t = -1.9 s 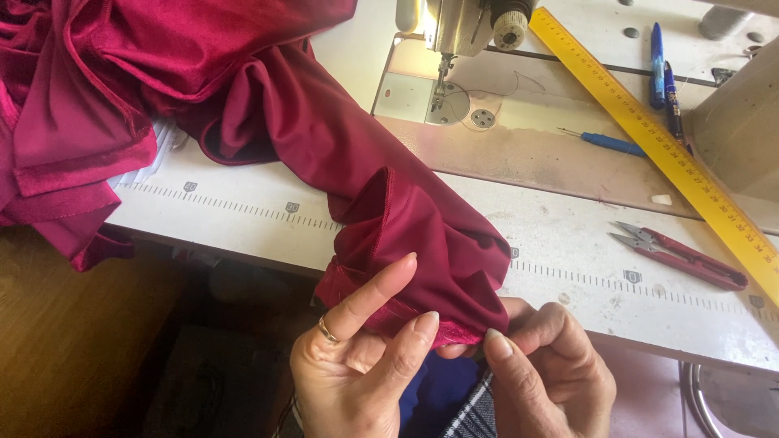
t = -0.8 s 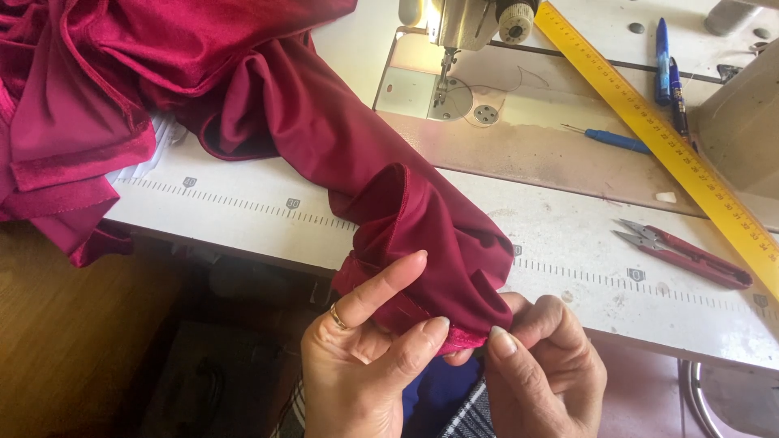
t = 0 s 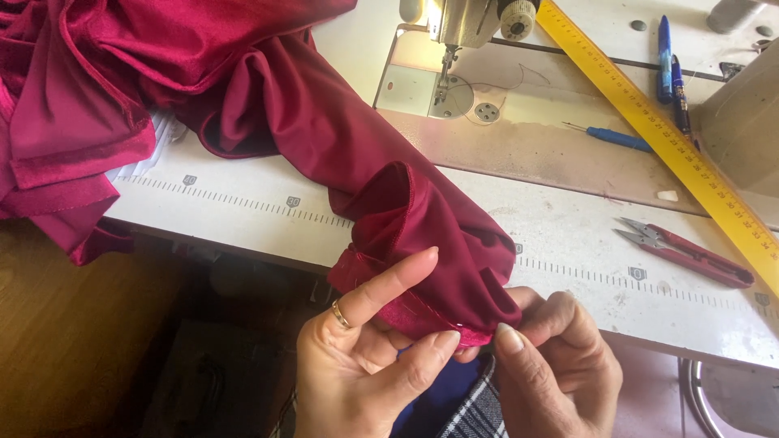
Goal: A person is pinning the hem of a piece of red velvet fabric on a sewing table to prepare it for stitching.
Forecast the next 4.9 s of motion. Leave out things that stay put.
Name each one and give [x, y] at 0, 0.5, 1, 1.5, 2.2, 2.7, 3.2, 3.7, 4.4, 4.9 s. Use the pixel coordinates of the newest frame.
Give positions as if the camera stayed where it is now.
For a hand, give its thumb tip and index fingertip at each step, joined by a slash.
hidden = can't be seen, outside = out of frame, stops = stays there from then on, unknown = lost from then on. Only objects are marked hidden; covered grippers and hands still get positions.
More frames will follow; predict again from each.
red velvet garment: [250, 95] [250, 95] [249, 96] [250, 96] [252, 97] [249, 96] [251, 94] [252, 94] [242, 90] [223, 67]
sewing needle with thread: [480, 333] [483, 335] [477, 340] [478, 340] [483, 347] [480, 351] [480, 343] [478, 341] [481, 351] [449, 304]
left hand: [453, 342]/[439, 257] [455, 336]/[441, 258] [456, 342]/[444, 263] [455, 346]/[445, 263] [458, 344]/[443, 270] [456, 349]/[444, 272] [459, 348]/[446, 270] [464, 345]/[448, 270] [446, 342]/[442, 251] [436, 298]/[430, 163]
right hand: [500, 338]/[517, 353] [507, 341]/[526, 365] [496, 345]/[513, 369] [503, 349]/[525, 365] [505, 360]/[528, 382] [503, 359]/[531, 380] [498, 351]/[513, 367] [494, 349]/[508, 360] [490, 366]/[487, 354] [517, 290]/[532, 259]

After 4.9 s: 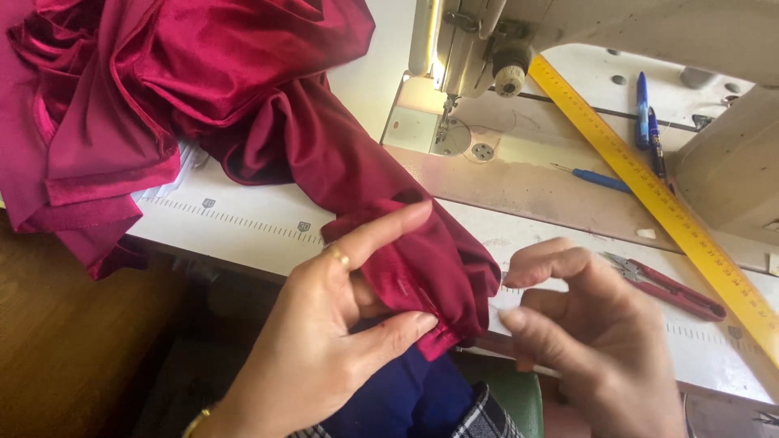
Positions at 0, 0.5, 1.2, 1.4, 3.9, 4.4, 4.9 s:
red velvet garment: [268, 124] [263, 126] [266, 128] [268, 128] [255, 134] [268, 124] [277, 129]
sewing needle with thread: [446, 326] [439, 291] hidden hidden hidden hidden hidden
left hand: [435, 320]/[432, 204] [437, 302]/[475, 158] [437, 299]/[419, 268] [436, 309]/[445, 299] [408, 314]/[426, 296] [471, 353]/[503, 323] [511, 407]/[510, 354]
right hand: [505, 317]/[518, 289] [462, 305]/[460, 300] [483, 240]/[487, 245] [486, 266]/[485, 272] unknown

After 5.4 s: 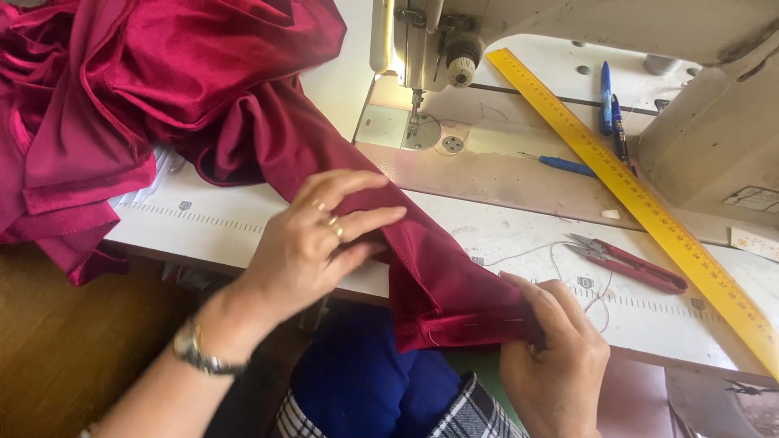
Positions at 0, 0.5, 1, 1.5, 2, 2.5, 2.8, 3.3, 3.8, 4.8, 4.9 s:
red velvet garment: [241, 124] [236, 93] [239, 119] [235, 120] [232, 119] [239, 120] [245, 123] [241, 122] [238, 122] [241, 127] [241, 127]
left hand: [375, 244]/[397, 210] [426, 164]/[365, 164] [396, 254]/[381, 201] [337, 245]/[343, 229] [404, 301]/[385, 220] [371, 247]/[325, 184] [386, 258]/[342, 196] [390, 265]/[384, 215] [402, 274]/[404, 225] outside/[458, 422] outside/[424, 435]
right hand: [534, 348]/[502, 280] [497, 290]/[482, 226] [453, 271]/[474, 210] [463, 267]/[459, 209] [463, 277]/[455, 208] [457, 287]/[458, 219] [516, 314]/[525, 221] unknown

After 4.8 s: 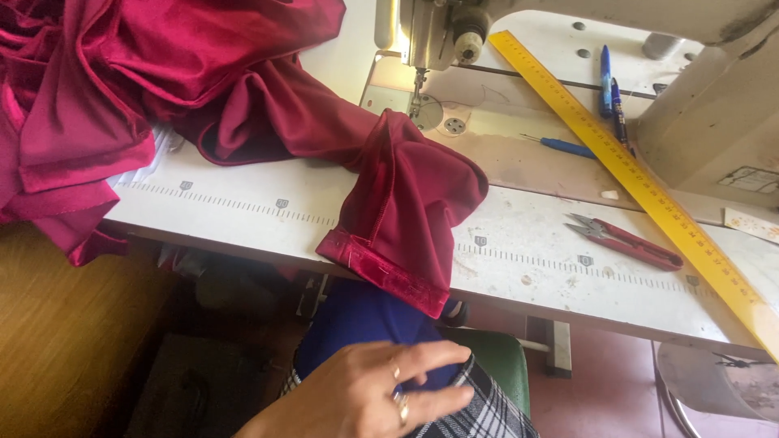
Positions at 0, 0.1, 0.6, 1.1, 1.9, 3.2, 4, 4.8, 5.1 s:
sewing needle with thread: hidden hidden [450, 344] [424, 376] hidden [440, 306] [439, 309] [443, 318] [444, 319]
left hand: [435, 423]/[463, 398] [408, 435]/[430, 411] [341, 306]/[344, 286] [339, 307]/[341, 274] [430, 287]/[433, 253] [408, 301]/[416, 258] [419, 310]/[413, 257] [426, 316]/[418, 255] [424, 316]/[418, 258]
right hand: [703, 437]/[707, 433] [648, 425]/[651, 427] [449, 357]/[448, 362] [424, 390]/[428, 389] [428, 385]/[429, 393] [458, 319]/[462, 324] [456, 324]/[460, 331] [458, 326]/[460, 336] [457, 326]/[460, 339]

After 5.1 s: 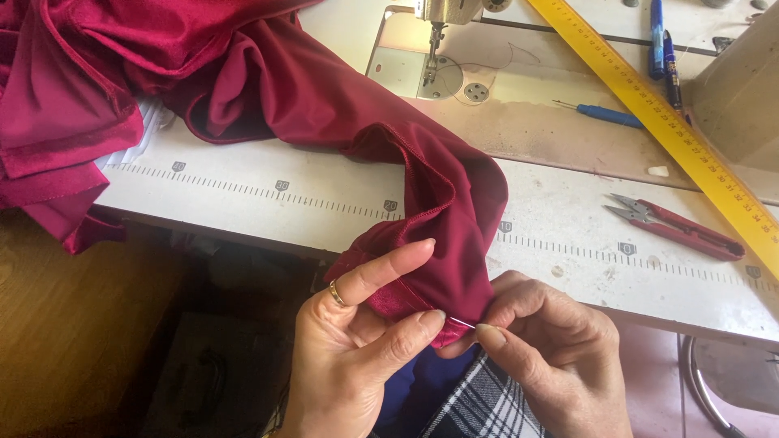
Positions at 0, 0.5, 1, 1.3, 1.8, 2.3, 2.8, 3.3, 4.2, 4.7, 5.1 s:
left hand: [440, 319]/[433, 248] [442, 320]/[432, 248] [440, 318]/[431, 248] [442, 320]/[430, 252] [441, 320]/[431, 253] [441, 322]/[434, 252] [442, 324]/[435, 255] [442, 324]/[435, 258] [450, 331]/[443, 264] [449, 342]/[445, 270] [446, 338]/[443, 266]

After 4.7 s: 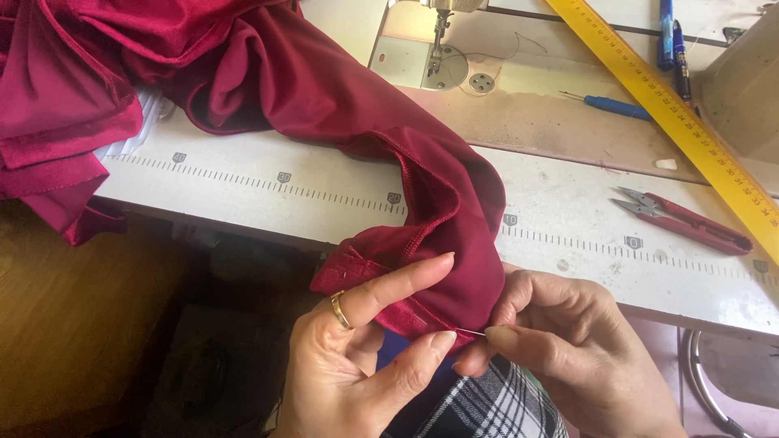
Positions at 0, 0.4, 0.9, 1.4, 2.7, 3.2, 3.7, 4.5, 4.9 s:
sewing needle with thread: [471, 332] [470, 333] [466, 335] [459, 330] [448, 306] [452, 310] [453, 308] [453, 318] [453, 318]
left hand: [454, 340]/[450, 266] [451, 336]/[448, 262] [448, 338]/[451, 269] [449, 338]/[441, 270] [441, 322]/[426, 253] [427, 310]/[417, 255] [430, 310]/[419, 268] [428, 314]/[418, 261] [431, 318]/[424, 266]
right hand: [490, 333]/[500, 348] [486, 335]/[500, 342] [483, 334]/[485, 353] [472, 334]/[470, 345] [467, 320]/[479, 330] [470, 328]/[484, 343] [471, 324]/[487, 354] [467, 328]/[480, 343] [467, 328]/[482, 347]

